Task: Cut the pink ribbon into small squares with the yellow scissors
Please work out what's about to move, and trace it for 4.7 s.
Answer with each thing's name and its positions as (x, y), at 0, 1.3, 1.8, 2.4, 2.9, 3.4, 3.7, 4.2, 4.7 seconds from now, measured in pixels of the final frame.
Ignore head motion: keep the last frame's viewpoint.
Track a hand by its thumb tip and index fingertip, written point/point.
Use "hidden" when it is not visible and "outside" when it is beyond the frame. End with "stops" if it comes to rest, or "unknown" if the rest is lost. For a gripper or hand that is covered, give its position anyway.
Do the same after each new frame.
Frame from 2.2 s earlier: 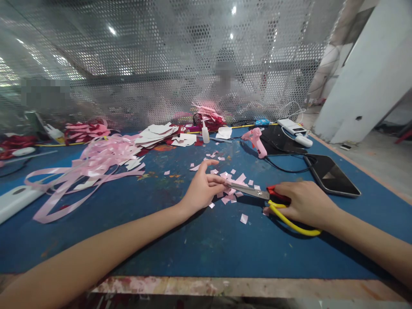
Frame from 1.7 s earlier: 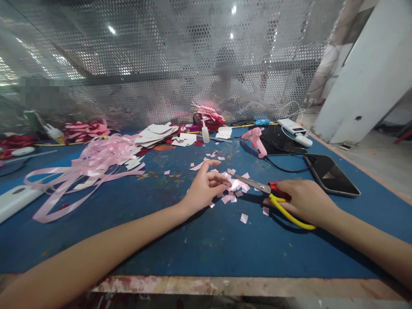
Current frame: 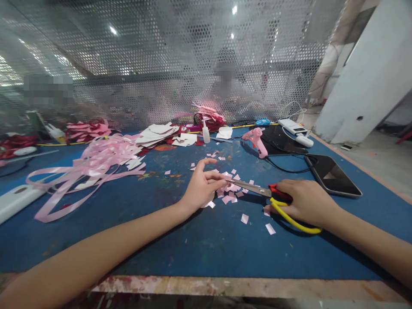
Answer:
yellow and red handled scissors: (273, 195) (273, 193) (275, 190) (274, 193) (273, 194) (273, 197) (272, 194) (278, 188) (275, 192)

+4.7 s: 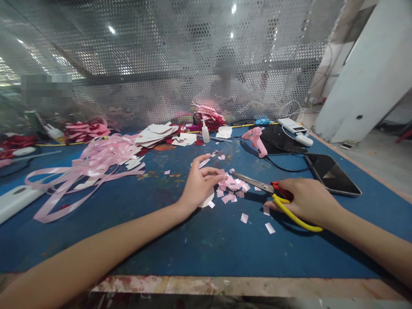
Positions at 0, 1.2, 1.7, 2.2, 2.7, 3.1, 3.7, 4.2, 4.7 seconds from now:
left hand: (224, 176)/(210, 158) (231, 184)/(219, 164) (227, 180)/(214, 160) (227, 180)/(216, 162) (229, 185)/(220, 165) (230, 185)/(220, 165) (228, 180)/(215, 162) (228, 182)/(217, 164) (230, 185)/(220, 167)

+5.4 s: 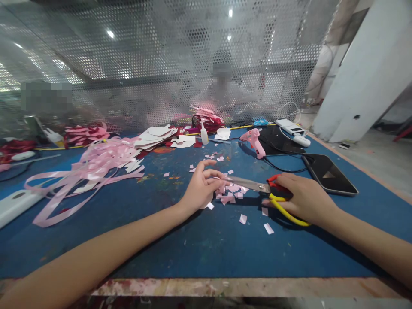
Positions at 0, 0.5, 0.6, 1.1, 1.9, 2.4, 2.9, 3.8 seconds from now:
yellow and red handled scissors: (271, 190) (270, 195) (270, 195) (269, 197) (269, 197) (275, 187) (273, 196) (283, 181)
right hand: (266, 196)/(279, 193) (266, 203)/(283, 202) (266, 203)/(283, 202) (265, 203)/(281, 203) (265, 202)/(283, 205) (268, 196)/(283, 194) (268, 206)/(280, 196) (270, 195)/(280, 182)

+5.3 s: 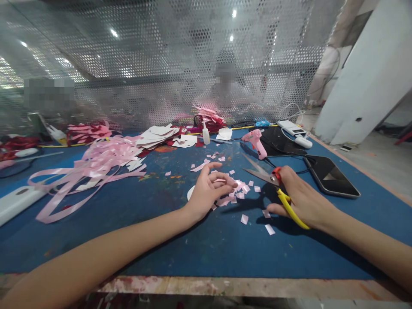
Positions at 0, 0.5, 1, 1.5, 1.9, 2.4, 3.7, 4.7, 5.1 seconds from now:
yellow and red handled scissors: (279, 185) (269, 195) (270, 197) (272, 192) (268, 196) (270, 200) (279, 188) (277, 197) (276, 197)
left hand: (235, 188)/(221, 167) (240, 194)/(226, 170) (240, 192)/(228, 172) (234, 185)/(220, 167) (241, 195)/(224, 170) (240, 199)/(225, 172) (207, 165)/(215, 168) (193, 174)/(201, 176) (193, 170)/(199, 173)
right hand: (265, 203)/(277, 188) (262, 208)/(268, 192) (262, 204)/(281, 203) (263, 204)/(270, 189) (262, 209)/(268, 194) (263, 209)/(273, 201) (270, 198)/(289, 198) (271, 206)/(289, 205) (274, 209)/(287, 205)

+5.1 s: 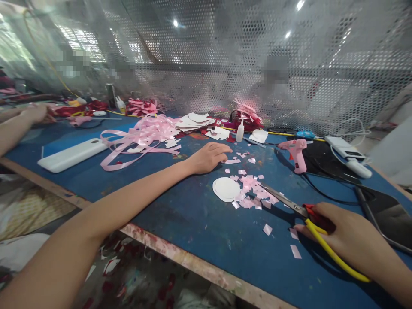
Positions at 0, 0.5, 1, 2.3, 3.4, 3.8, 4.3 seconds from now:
yellow and red handled scissors: (308, 215) (307, 216) (306, 216) (327, 210) (306, 221) (305, 222) (325, 211)
short pink ribbon strip: (232, 161) (232, 161) (226, 163) (250, 164) (254, 177) (255, 177) (258, 179)
left hand: (222, 160)/(226, 165) (218, 157)/(224, 163) (229, 166)/(226, 164) (255, 170)/(250, 160) (258, 187)/(246, 168) (259, 191)/(246, 169) (260, 187)/(249, 170)
right hand: (301, 227)/(319, 229) (301, 228)/(319, 229) (301, 227)/(319, 228) (307, 218)/(326, 221) (296, 229)/(315, 233) (295, 229)/(317, 236) (304, 223)/(324, 221)

